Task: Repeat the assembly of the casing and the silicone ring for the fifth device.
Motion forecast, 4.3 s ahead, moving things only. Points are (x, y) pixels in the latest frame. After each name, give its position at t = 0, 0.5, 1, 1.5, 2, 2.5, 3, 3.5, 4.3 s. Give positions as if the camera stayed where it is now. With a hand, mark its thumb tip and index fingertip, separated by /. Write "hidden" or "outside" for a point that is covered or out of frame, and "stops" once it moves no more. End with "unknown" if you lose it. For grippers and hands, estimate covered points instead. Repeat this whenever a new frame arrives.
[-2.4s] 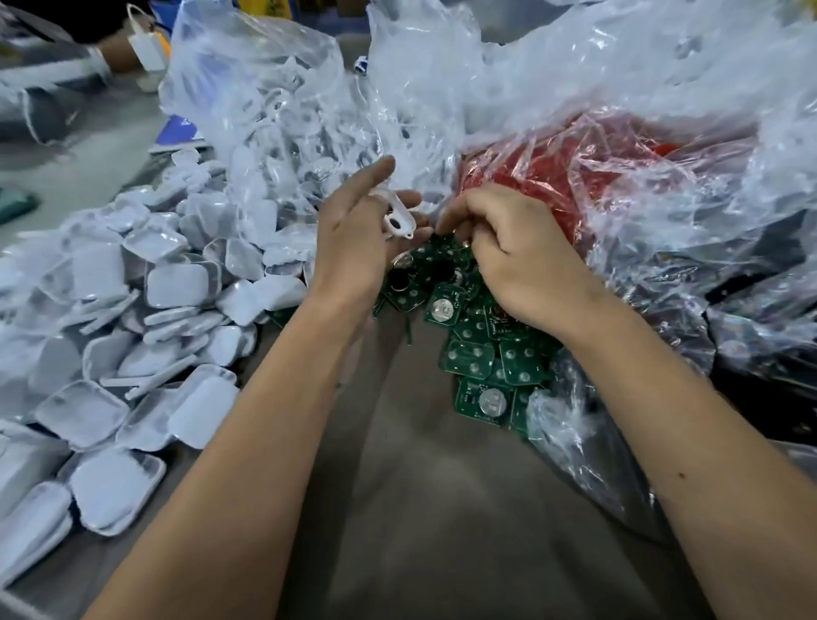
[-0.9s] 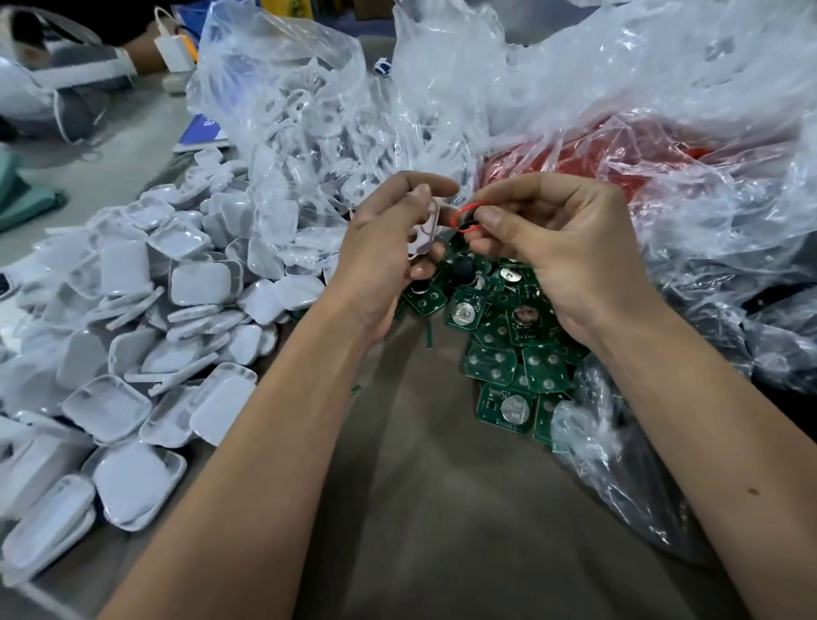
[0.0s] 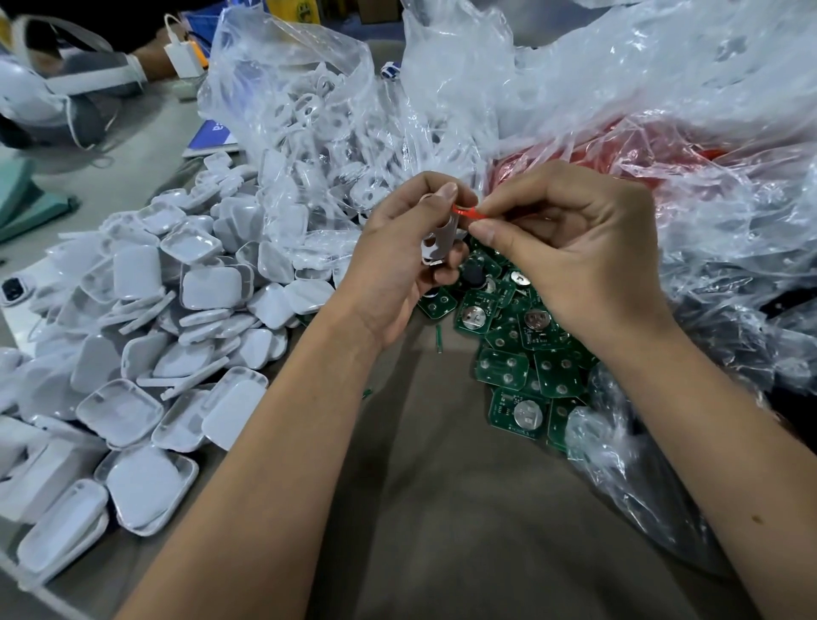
white plastic casing with holes: (439, 240) (447, 247) (449, 239) (453, 225) (487, 222) (488, 223) (489, 217) (491, 223) (494, 239)
red silicone ring: (467, 213) (471, 220) (504, 197) (500, 206) (495, 214) (495, 218) (496, 213) (495, 216) (496, 223)
left hand: (454, 198)/(464, 213) (459, 209)/(477, 217) (448, 196)/(488, 213) (492, 226)/(465, 207) (496, 240)/(498, 195) (499, 237)/(499, 202) (495, 235)/(501, 197) (490, 228)/(502, 203) (483, 218)/(500, 205)
right hand: (475, 225)/(487, 208) (478, 225)/(491, 224) (511, 195)/(521, 198) (529, 192)/(530, 183) (510, 205)/(513, 201) (509, 206)/(512, 206) (510, 204)/(518, 204) (509, 214)/(513, 211) (502, 222)/(524, 218)

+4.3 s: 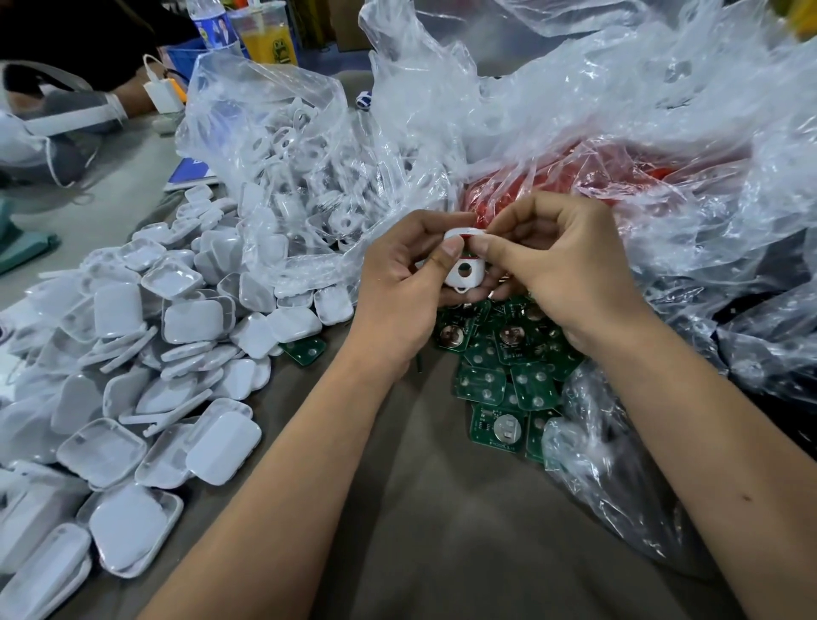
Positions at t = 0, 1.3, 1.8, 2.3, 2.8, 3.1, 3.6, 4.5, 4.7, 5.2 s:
white plastic casing with holes: (465, 261) (398, 246) (397, 254) (414, 274) (411, 242) (419, 254) (443, 256) (442, 264) (447, 265) (422, 287)
red silicone ring: (466, 245) hidden hidden (405, 273) (418, 231) (425, 251) (451, 252) hidden hidden hidden
black oval component: hidden (444, 296) (459, 246) (445, 246) (470, 223) (485, 239) (468, 230) (456, 270) (459, 269) (459, 252)
left hand: (454, 242)/(468, 229) (414, 226)/(402, 217) (448, 240)/(443, 244) (427, 235)/(438, 248) (405, 217)/(434, 209) (458, 265)/(440, 235) (451, 276)/(455, 236) (434, 261)/(463, 255) (436, 263)/(464, 256) (415, 272)/(429, 275)
right hand: (472, 244)/(492, 240) (434, 299)/(446, 288) (466, 246)/(459, 249) (456, 253)/(456, 241) (486, 224)/(478, 227) (492, 231)/(501, 246) (467, 240)/(479, 235) (453, 263)/(454, 244) (457, 264)/(469, 243) (431, 296)/(429, 277)

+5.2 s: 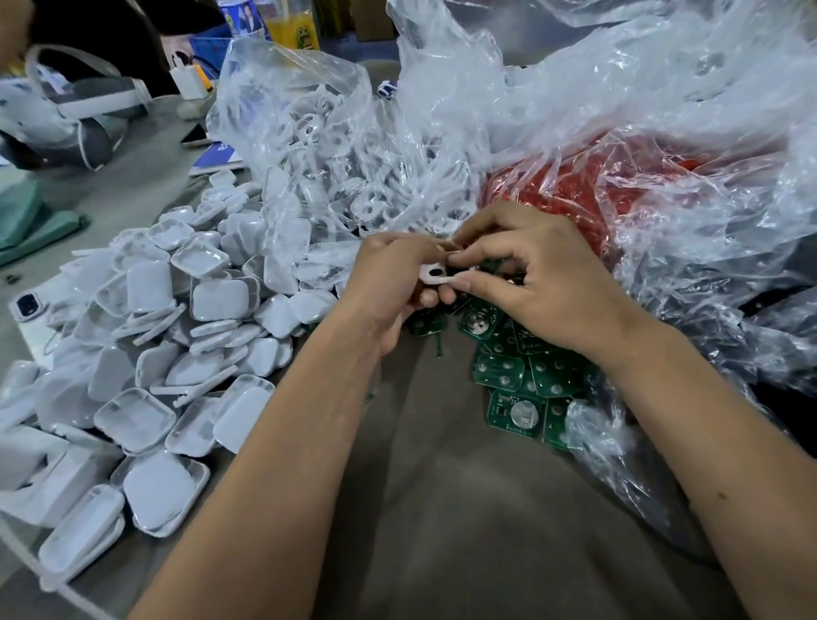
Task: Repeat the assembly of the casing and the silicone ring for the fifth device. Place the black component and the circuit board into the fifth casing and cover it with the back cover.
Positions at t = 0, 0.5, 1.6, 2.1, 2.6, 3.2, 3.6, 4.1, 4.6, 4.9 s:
white plastic casing with holes: (443, 274) (478, 207) (465, 215) (476, 217) (464, 218) (455, 211) stops
black oval component: (483, 239) (485, 220) hidden hidden hidden hidden hidden hidden (465, 217) (462, 216)
left hand: (436, 259)/(451, 262) (465, 222)/(466, 221) (461, 213)/(466, 214) (469, 216)/(479, 215) (462, 219)/(472, 215) (442, 207)/(460, 205) (439, 203)/(457, 203) (442, 208)/(463, 203) (456, 217)/(462, 201) (454, 233)/(452, 193)
right hand: (453, 282)/(451, 264) (504, 221)/(486, 224) (474, 238)/(481, 205) (478, 229)/(491, 192) (478, 235)/(483, 198) (526, 119)/(521, 117) (506, 147)/(492, 138) (476, 158)/(476, 151) (510, 92)/(515, 78) (521, 196)/(525, 183)

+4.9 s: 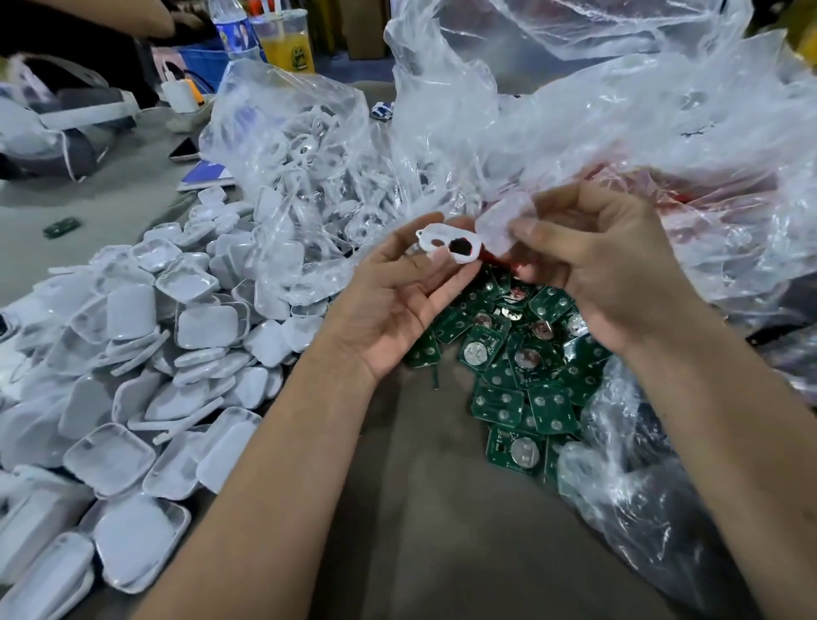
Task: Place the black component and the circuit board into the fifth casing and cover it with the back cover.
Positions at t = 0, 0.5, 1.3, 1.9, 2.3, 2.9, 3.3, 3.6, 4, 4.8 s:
white plastic casing with holes: (449, 242) (462, 254) (464, 243) (570, 182) (571, 181) (559, 189) (479, 241) (441, 256) (471, 284) (471, 290)
red silicone ring: hidden hidden hidden hidden (575, 191) (512, 229) (474, 252) (447, 268) hidden hidden
black oval component: (461, 247) (473, 255) (473, 249) (577, 190) (575, 191) (565, 196) (485, 250) (447, 268) (466, 294) (467, 297)
small white button: hidden hidden hidden hidden hidden hidden (533, 171) (495, 244) (483, 257) (479, 280)
translucent silicone pad: (503, 222) (495, 215) (580, 232) hidden hidden hidden hidden hidden hidden hidden
left hand: (453, 264)/(450, 222) (471, 290)/(457, 231) (460, 249)/(466, 223) (577, 175)/(583, 162) (577, 178)/(590, 164) (562, 187)/(567, 170) (470, 248)/(483, 222) (430, 259)/(454, 236) (457, 269)/(491, 275) (460, 274)/(490, 285)
right hand: (521, 230)/(525, 217) (528, 240)/(513, 232) (561, 261)/(546, 229) (700, 97)/(691, 97) (683, 137)/(667, 134) (702, 94)/(719, 85) (534, 182)/(526, 173) (501, 250)/(499, 244) (488, 259)/(485, 253) (480, 274)/(483, 270)

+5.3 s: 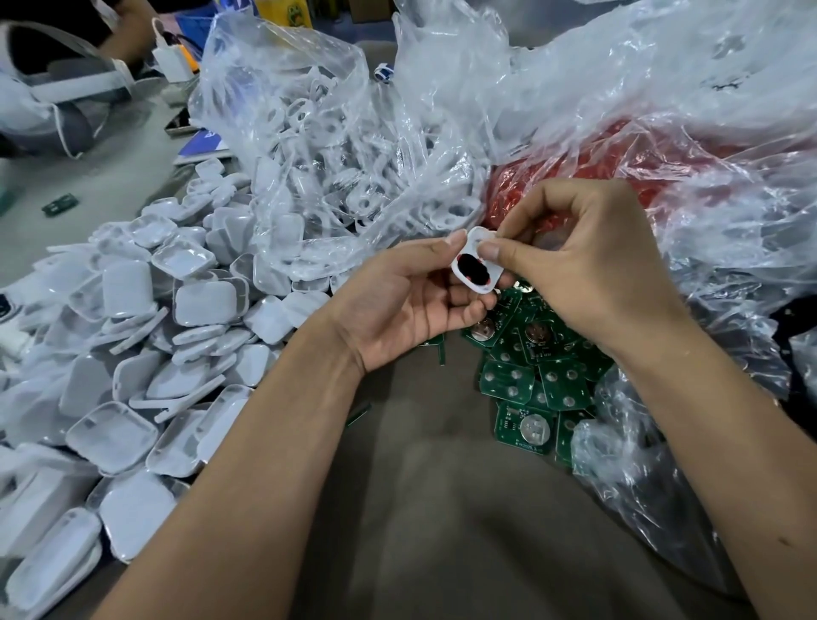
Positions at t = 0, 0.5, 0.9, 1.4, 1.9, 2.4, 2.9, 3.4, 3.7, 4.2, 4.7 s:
white plastic casing with holes: (477, 261) (485, 285) (481, 276) (470, 263) (476, 258) (478, 257) (491, 246) (505, 254) (500, 254) (434, 191) (447, 205)
red silicone ring: hidden hidden (473, 285) (462, 271) hidden hidden hidden (503, 269) (492, 256) (474, 235) (456, 214)
black oval component: (472, 270) (477, 294) (473, 284) (462, 270) (464, 267) (467, 266) (482, 252) (503, 267) (501, 268) (441, 197) (456, 214)
small white button: (484, 248) hidden hidden hidden hidden hidden hidden hidden hidden (424, 184) (436, 198)
translucent silicone pad: hidden hidden hidden hidden hidden hidden hidden hidden hidden (511, 238) (522, 217)
left hand: (467, 243)/(497, 257) (471, 267)/(505, 289) (471, 255)/(501, 274) (460, 241)/(491, 259) (466, 248)/(469, 248) (468, 256)/(482, 246) (471, 223)/(486, 235) (485, 250)/(516, 240) (482, 259)/(515, 235) (422, 197)/(442, 166) (441, 219)/(447, 180)
right hand: (478, 247)/(501, 238) (498, 282)/(505, 263) (491, 268)/(485, 261) (489, 266)/(478, 280) (484, 257)/(478, 284) (485, 257)/(481, 281) (501, 238)/(492, 257) (507, 244)/(515, 233) (495, 243)/(520, 224) (505, 245)/(518, 196) (521, 211)/(529, 188)

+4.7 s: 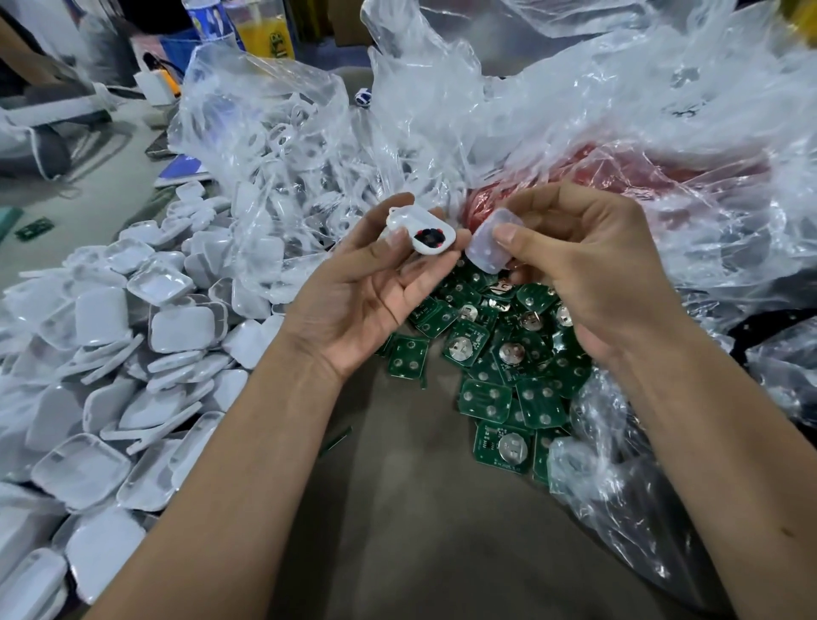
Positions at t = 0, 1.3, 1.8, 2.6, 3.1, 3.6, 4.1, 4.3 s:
white plastic casing with holes: (421, 229) (458, 244) (462, 248) (451, 242) (465, 245) (465, 245) (474, 244) (466, 234)
red silicone ring: (430, 238) hidden hidden (460, 242) hidden hidden hidden hidden
black oval component: (430, 238) (474, 249) (477, 253) (463, 242) (478, 244) (478, 239) (477, 234) (477, 232)
small white button: (411, 222) hidden hidden (438, 244) hidden hidden hidden hidden
translucent silicone pad: (494, 240) (476, 223) (470, 232) (485, 230) (471, 236) (467, 244) (476, 244) (468, 234)
left hand: (416, 243)/(421, 205) (468, 281)/(445, 224) (473, 285)/(450, 232) (464, 282)/(440, 230) (481, 281)/(451, 235) (484, 281)/(453, 238) (482, 284)/(456, 237) (474, 270)/(452, 226)
right hand: (493, 234)/(500, 212) (484, 217)/(491, 206) (486, 222)/(498, 226) (509, 206)/(498, 216) (478, 221)/(495, 217) (469, 226)/(487, 234) (477, 233)/(514, 229) (539, 182)/(537, 205)

